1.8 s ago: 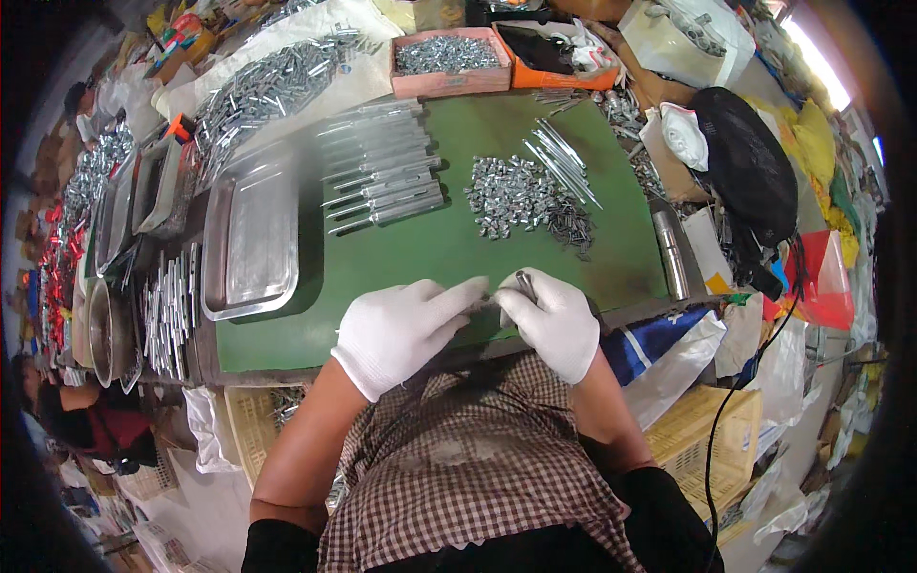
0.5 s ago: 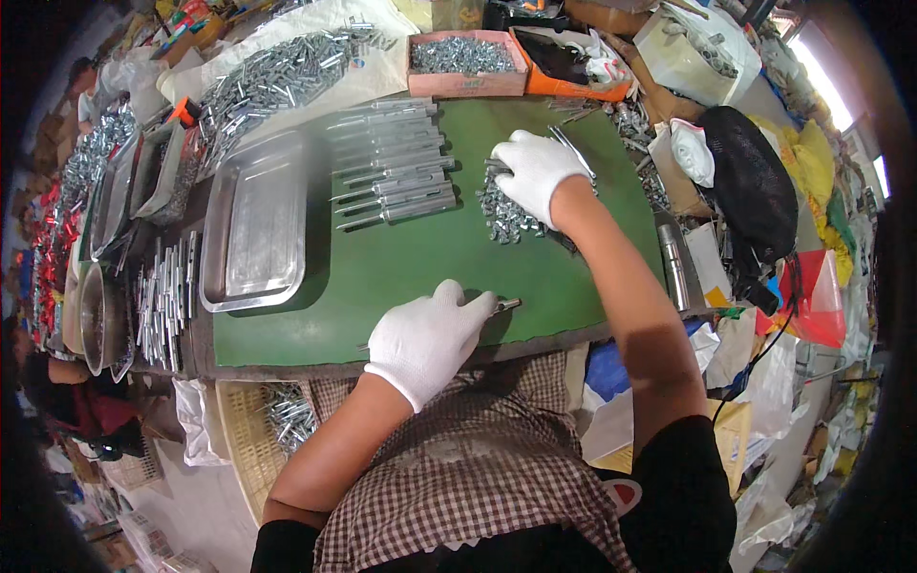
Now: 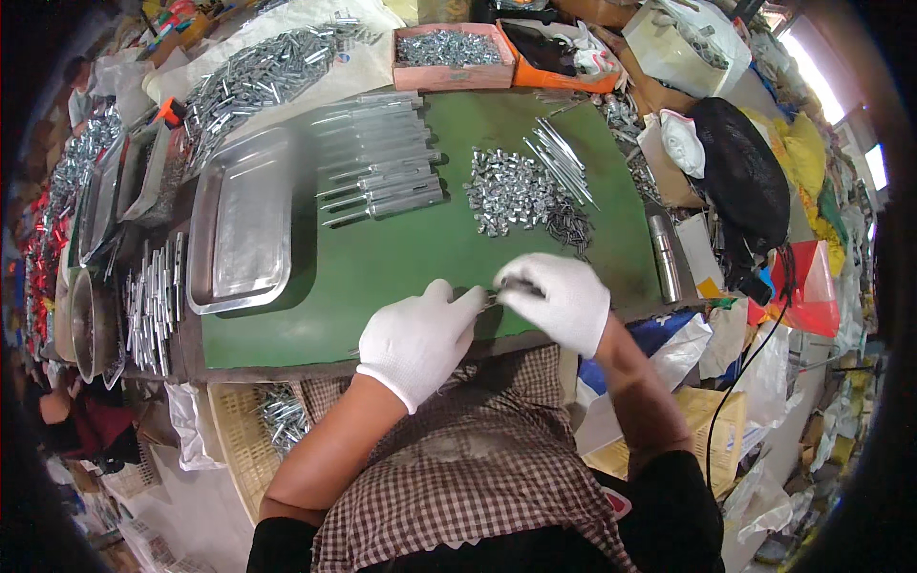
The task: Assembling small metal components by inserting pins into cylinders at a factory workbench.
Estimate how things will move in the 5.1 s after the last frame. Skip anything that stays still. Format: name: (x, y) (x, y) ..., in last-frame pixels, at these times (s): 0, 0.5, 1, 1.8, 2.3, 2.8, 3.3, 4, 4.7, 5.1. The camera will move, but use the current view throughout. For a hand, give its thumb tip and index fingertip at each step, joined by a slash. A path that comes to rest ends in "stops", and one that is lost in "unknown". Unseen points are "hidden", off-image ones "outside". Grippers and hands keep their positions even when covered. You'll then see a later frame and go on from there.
clear-handled cylinder with metal shaft: (388, 209) (388, 209) (388, 209) (388, 209) (388, 209) (388, 209) (388, 209) (396, 263) (436, 316) (440, 318)
small metal hand tool: (521, 288) (542, 227) (548, 259) (515, 305) (549, 267) (543, 285) (544, 283) (535, 284) (517, 288) (524, 274)
left hand: (470, 319)/(475, 301) (470, 323)/(476, 303) (470, 322)/(479, 302) (470, 326)/(482, 299) (469, 326)/(482, 299) (483, 317)/(476, 292) (289, 400)/(283, 382) (407, 272)/(406, 245) (448, 323)/(468, 297) (453, 320)/(469, 303)
right hand: (505, 291)/(501, 279) (534, 235)/(537, 224) (536, 262)/(540, 252) (503, 312)/(509, 298) (570, 234)/(542, 278) (562, 253)/(534, 292) (548, 247)/(512, 232) (524, 279)/(498, 264) (500, 291)/(507, 302) (505, 272)/(517, 273)

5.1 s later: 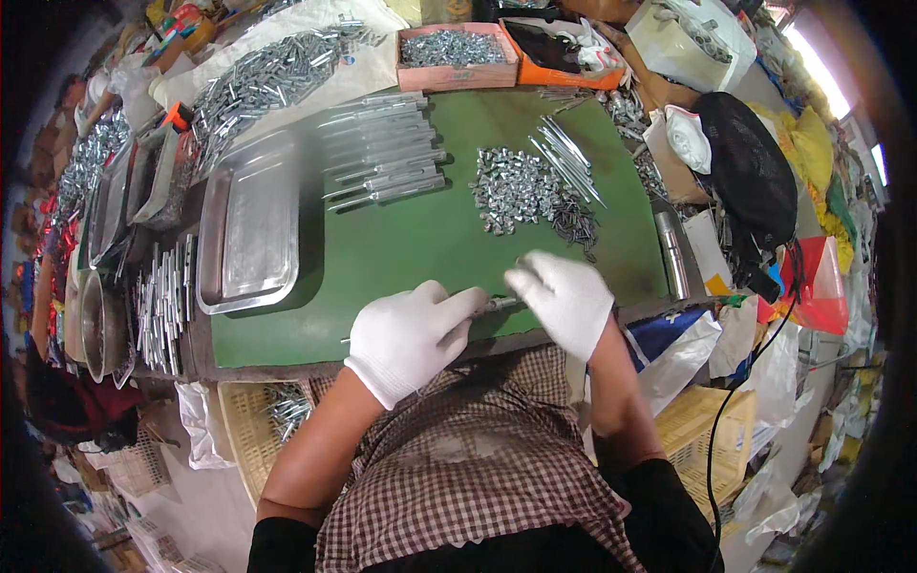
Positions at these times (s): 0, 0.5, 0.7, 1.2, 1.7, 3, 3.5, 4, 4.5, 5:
small metal hand tool: (530, 272) (503, 182) (520, 266) (538, 289) (539, 226) (512, 306) (551, 262) (550, 286) (555, 279) (542, 282)
left hand: (460, 319)/(475, 301) (471, 316)/(479, 303) (470, 318)/(478, 301) (469, 324)/(479, 302) (468, 322)/(481, 304) (474, 326)/(475, 314) (476, 326)/(484, 302) (489, 316)/(480, 301) (293, 419)/(279, 398) (417, 207)/(412, 185)
right hand: (510, 270)/(523, 271) (516, 187)/(510, 176) (512, 269)/(506, 259) (522, 285)/(523, 274) (542, 230)/(542, 222) (507, 312)/(503, 293) (579, 231)/(542, 272) (554, 257)/(527, 296) (549, 260)/(518, 248) (522, 278)/(501, 272)

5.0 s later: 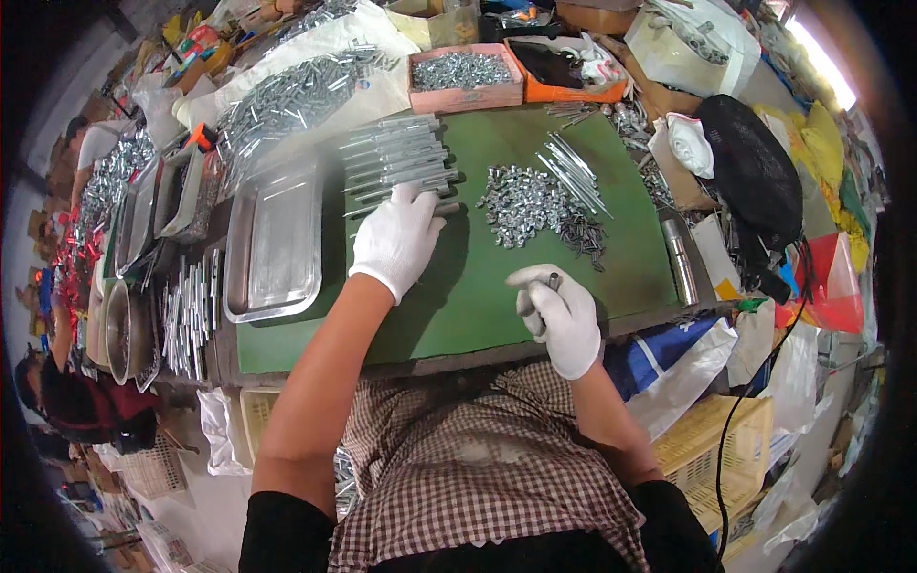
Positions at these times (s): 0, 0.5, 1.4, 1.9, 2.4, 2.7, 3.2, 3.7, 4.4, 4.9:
clear-handled cylinder with metal shaft: (407, 213) (414, 256) (461, 321) stops
small metal hand tool: (550, 292) (551, 295) (536, 294) (495, 206) (519, 307) (521, 314) (534, 239) (518, 315) (535, 276) (524, 303)
left hand: (433, 223)/(428, 203) (425, 266)/(422, 248) (471, 328)/(488, 304) (472, 325)/(482, 308) (476, 327)/(483, 309) (477, 329)/(484, 310) (478, 330)/(487, 312) (478, 330)/(486, 309) (481, 333)/(490, 311) (482, 336)/(478, 322)
right hand: (531, 288)/(512, 283) (534, 292)/(516, 278) (517, 298)/(523, 314) (496, 209)/(506, 203) (508, 309)/(511, 296) (508, 319)/(512, 306) (526, 247)/(537, 239) (512, 319)/(514, 307) (507, 289)/(516, 290) (524, 281)/(510, 311)

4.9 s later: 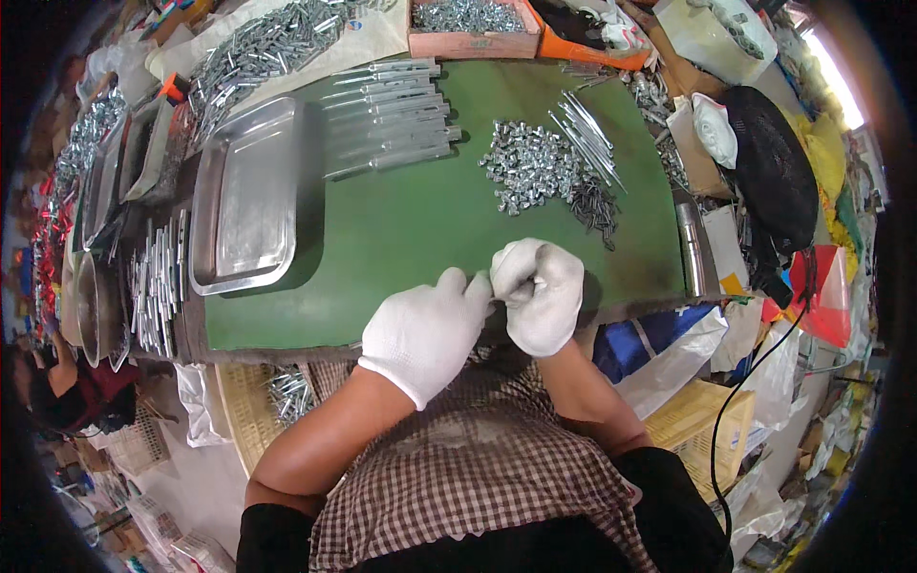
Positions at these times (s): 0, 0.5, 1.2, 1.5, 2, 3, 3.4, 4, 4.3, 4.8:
clear-handled cylinder with metal shaft: (447, 302) (352, 310) hidden hidden hidden hidden hidden hidden hidden hidden
clear-handled cylinder with metal shaft: (393, 160) (393, 160) (393, 160) (386, 155) (457, 269) (448, 299) (458, 307) stops
small metal hand tool: (529, 282) (560, 251) (566, 245) (561, 252) (542, 255) (535, 271) (558, 120) (537, 270) (529, 291) (549, 203)
left hand: (476, 313)/(471, 297) (356, 298)/(381, 274) (224, 397)/(212, 382) (419, 169)/(414, 152) (471, 279)/(477, 250) (464, 305)/(478, 285) (477, 308)/(489, 295) stops
right hand: (531, 257)/(511, 290) (577, 216)/(547, 225) (556, 233)/(534, 221) (546, 247)/(526, 231) (535, 262)/(511, 248) (514, 278)/(515, 274) (562, 123)/(559, 119) (522, 271)/(520, 255) (522, 287)/(524, 273) (542, 215)/(553, 205)

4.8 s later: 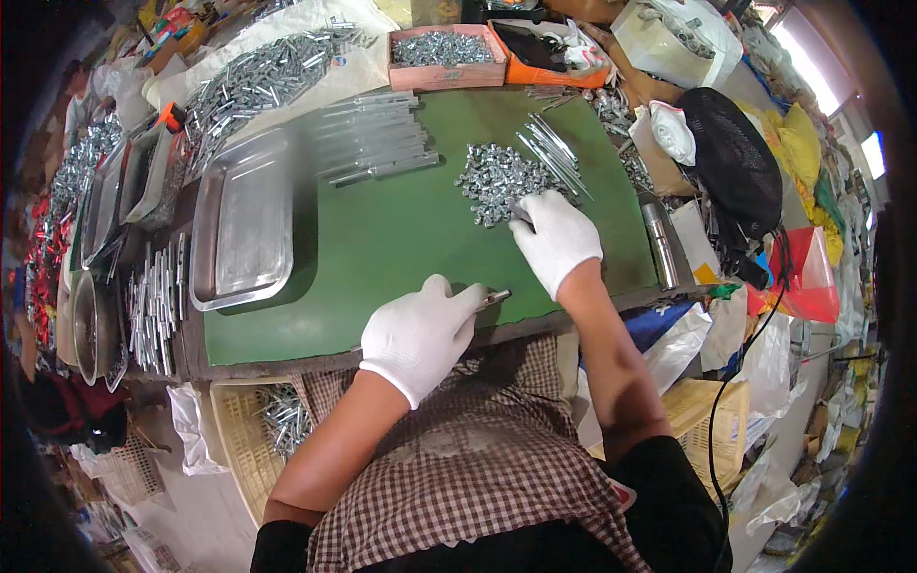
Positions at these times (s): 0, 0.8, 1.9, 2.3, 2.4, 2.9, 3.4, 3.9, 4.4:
clear-handled cylinder with metal shaft: (390, 169) (390, 169) (390, 169) (390, 169) (390, 169) (391, 198) (392, 222) (444, 297) (440, 304)
clear-handled cylinder with metal shaft: (377, 160) (377, 160) (377, 160) (377, 160) (377, 160) (388, 187) (379, 170) stops
small metal hand tool: (523, 216) (508, 300) (542, 252) (566, 255) (565, 257) (560, 257) (560, 277) (519, 279) (523, 283)
left hand: (465, 314)/(473, 296) (466, 317)/(473, 297) (458, 318)/(455, 290) (294, 387)/(287, 364) (342, 304)/(345, 276) (419, 198)/(409, 178) (398, 231)/(397, 211) (454, 313)/(463, 269) (448, 314)/(468, 260)
right hand: (517, 228)/(527, 219) (499, 307)/(505, 293) (555, 235)/(524, 269) (561, 236)/(537, 222) (559, 237)/(536, 228) (548, 246)/(527, 244) (547, 270)/(523, 257) (502, 281)/(488, 280) (500, 294)/(499, 290)

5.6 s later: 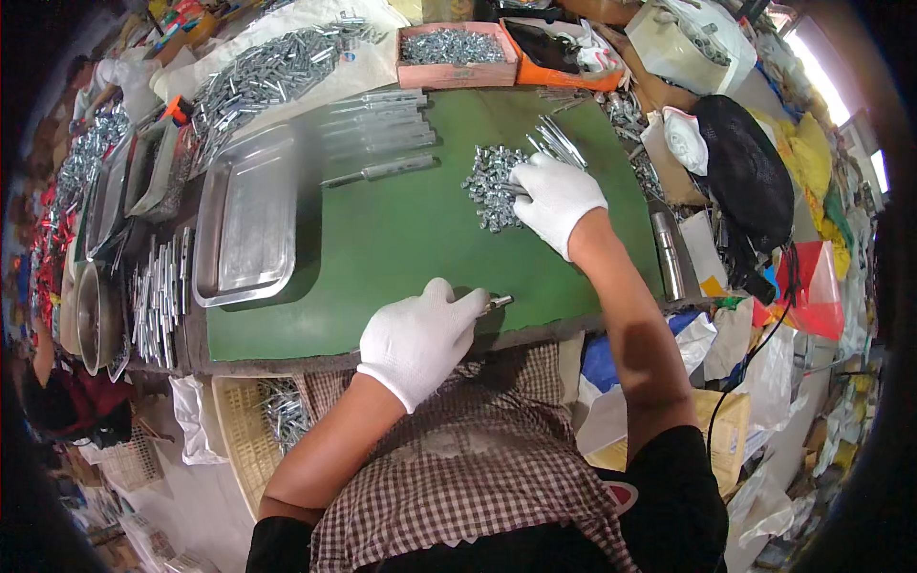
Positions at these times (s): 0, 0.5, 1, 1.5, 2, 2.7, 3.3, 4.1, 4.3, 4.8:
small metal hand tool: (517, 191) (543, 196) (520, 261) (539, 240) (530, 281) (526, 279) (535, 289) (677, 134) (460, 240) hidden
white cloth with red trim: (685, 140) (685, 140) (685, 140) (685, 140) (685, 140) (685, 140) (685, 140) (647, 107) (411, 221) (489, 283)
left hand: (464, 319)/(473, 303) (466, 318)/(474, 304) (464, 318)/(472, 302) (466, 319)/(474, 301) (467, 318)/(473, 302) (465, 323)/(476, 302) (474, 319)/(471, 308) (255, 398)/(243, 376) (284, 357)/(281, 335) (316, 307)/(317, 281)
right hand: (522, 197)/(526, 190) (539, 199)/(534, 189) (506, 271)/(510, 257) (520, 248)/(525, 234) (514, 286)/(517, 273) (493, 292)/(502, 277) (554, 250)/(520, 300) (649, 103)/(646, 93) (434, 248)/(437, 221) (508, 314)/(499, 281)

